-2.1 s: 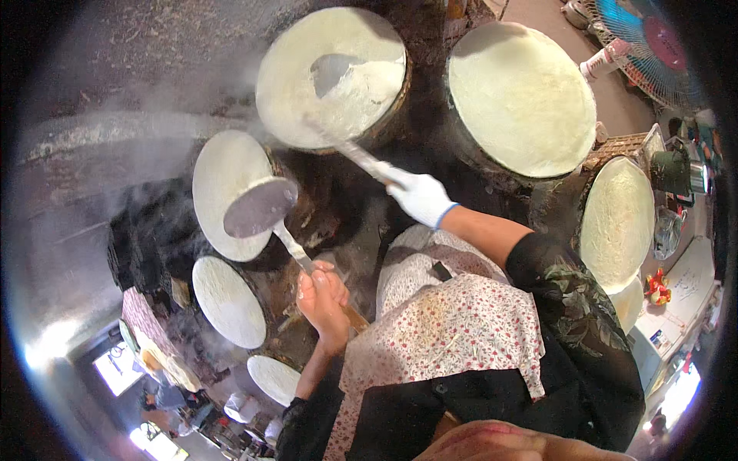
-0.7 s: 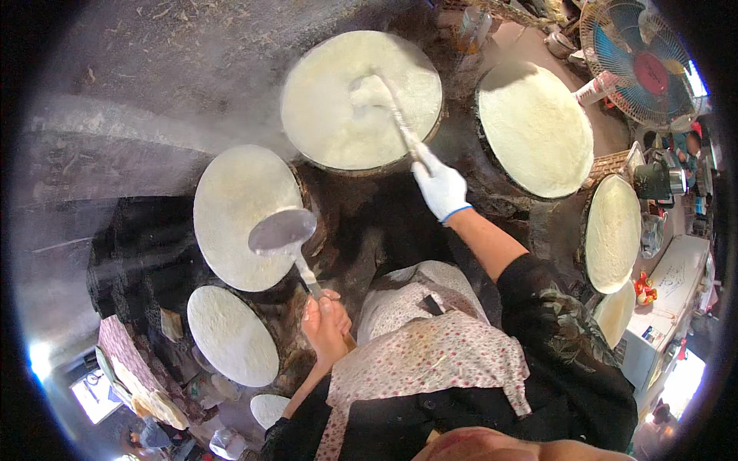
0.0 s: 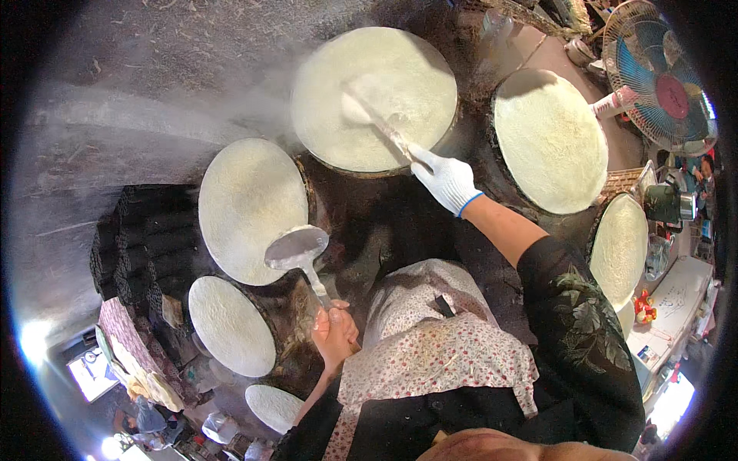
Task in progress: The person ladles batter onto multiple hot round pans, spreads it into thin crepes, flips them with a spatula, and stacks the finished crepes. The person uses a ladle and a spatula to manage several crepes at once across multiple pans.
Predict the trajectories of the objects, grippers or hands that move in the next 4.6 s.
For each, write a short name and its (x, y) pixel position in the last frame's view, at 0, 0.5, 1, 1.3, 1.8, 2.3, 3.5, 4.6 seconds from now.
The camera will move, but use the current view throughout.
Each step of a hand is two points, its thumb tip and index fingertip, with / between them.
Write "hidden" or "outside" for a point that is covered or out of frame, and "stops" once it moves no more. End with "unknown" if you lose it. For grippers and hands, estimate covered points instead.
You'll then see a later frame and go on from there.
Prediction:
metal ladle with wooden handle: (314, 280) (309, 147) (353, 185) (307, 209) (284, 240) (333, 248) (445, 294) (466, 311)
long narrow spatula: (386, 129) (418, 137) (386, 153) (453, 164) (395, 121) (380, 221) (585, 134) (608, 198)
thin round crepe: (550, 141) (550, 141) (550, 141) (550, 141) (550, 141) (550, 141) (549, 137) (556, 185)
left hand: (332, 306)/(342, 304) (311, 160)/(318, 154) (351, 183)/(355, 183) (303, 205)/(319, 187) (272, 250)/(289, 230) (319, 270)/(341, 244) (441, 310)/(450, 285) (458, 318)/(472, 300)
right hand: (418, 160)/(416, 148) (448, 177)/(449, 159) (418, 187)/(417, 170) (444, 167)/(440, 151) (401, 174)/(403, 158) (421, 244)/(402, 227) (592, 189)/(590, 190) (597, 231)/(598, 215)

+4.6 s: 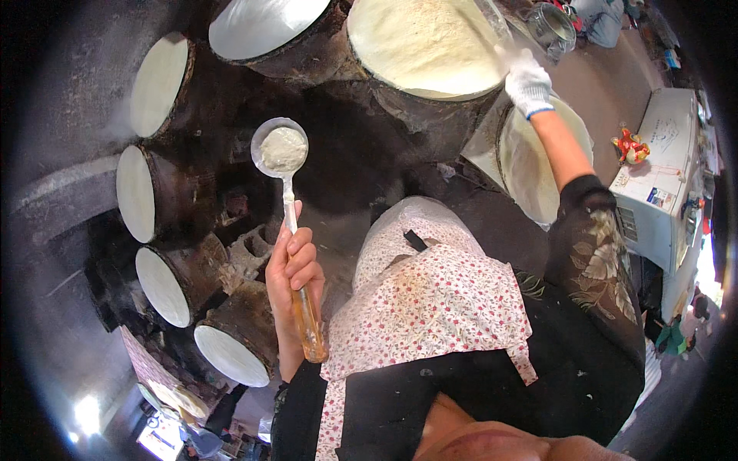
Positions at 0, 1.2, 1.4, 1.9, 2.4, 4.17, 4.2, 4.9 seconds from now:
metal ladle with wooden handle: (291, 219) (279, 224) (275, 229) (279, 237) (285, 270) (377, 339) (372, 331) (369, 337)
long narrow spatula: (498, 25) (601, 181) (580, 197) (579, 197) (424, 41) (336, 305) (333, 304) (364, 332)
thin round crepe with browned underside: hidden (549, 98) (529, 141) (520, 133) (592, 115) stops
left hand: (280, 229)/(296, 204) (270, 243)/(284, 212) (267, 246)/(281, 214) (270, 253)/(285, 223) (281, 286)/(288, 256) (377, 336)/(371, 338) (373, 330)/(367, 334) (369, 339)/(377, 340)
right hand: (505, 68)/(495, 50) (610, 149)/(603, 145) (566, 187)/(564, 190) (561, 179)/(559, 185) (461, 92)/(458, 75) (367, 259)/(348, 268) (362, 266)/(346, 274) (383, 313)/(370, 314)

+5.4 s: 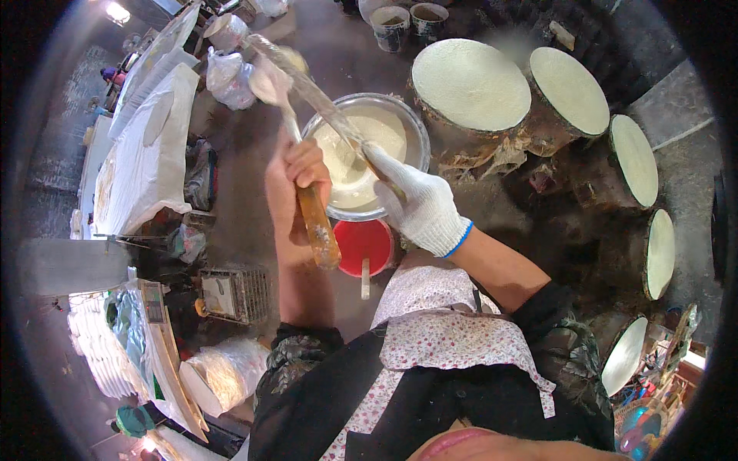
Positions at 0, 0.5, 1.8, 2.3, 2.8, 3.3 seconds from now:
metal ladle with wooden handle: (294, 136) (315, 154) (605, 369) (617, 362) (637, 328) (641, 318)
long narrow spatula: (323, 106) (467, 95) (575, 400) (586, 379) (601, 374) (597, 388)
left hand: (286, 132)/(287, 146) (310, 149)/(308, 150) (608, 371)/(610, 370) (617, 360)/(621, 369) (634, 322)/(637, 327) (636, 311)/(640, 317)
right hand: (383, 187)/(373, 149) (482, 183)/(486, 155) (562, 388)/(562, 396) (585, 358)/(578, 371) (595, 362)/(589, 370) (596, 374)/(591, 382)

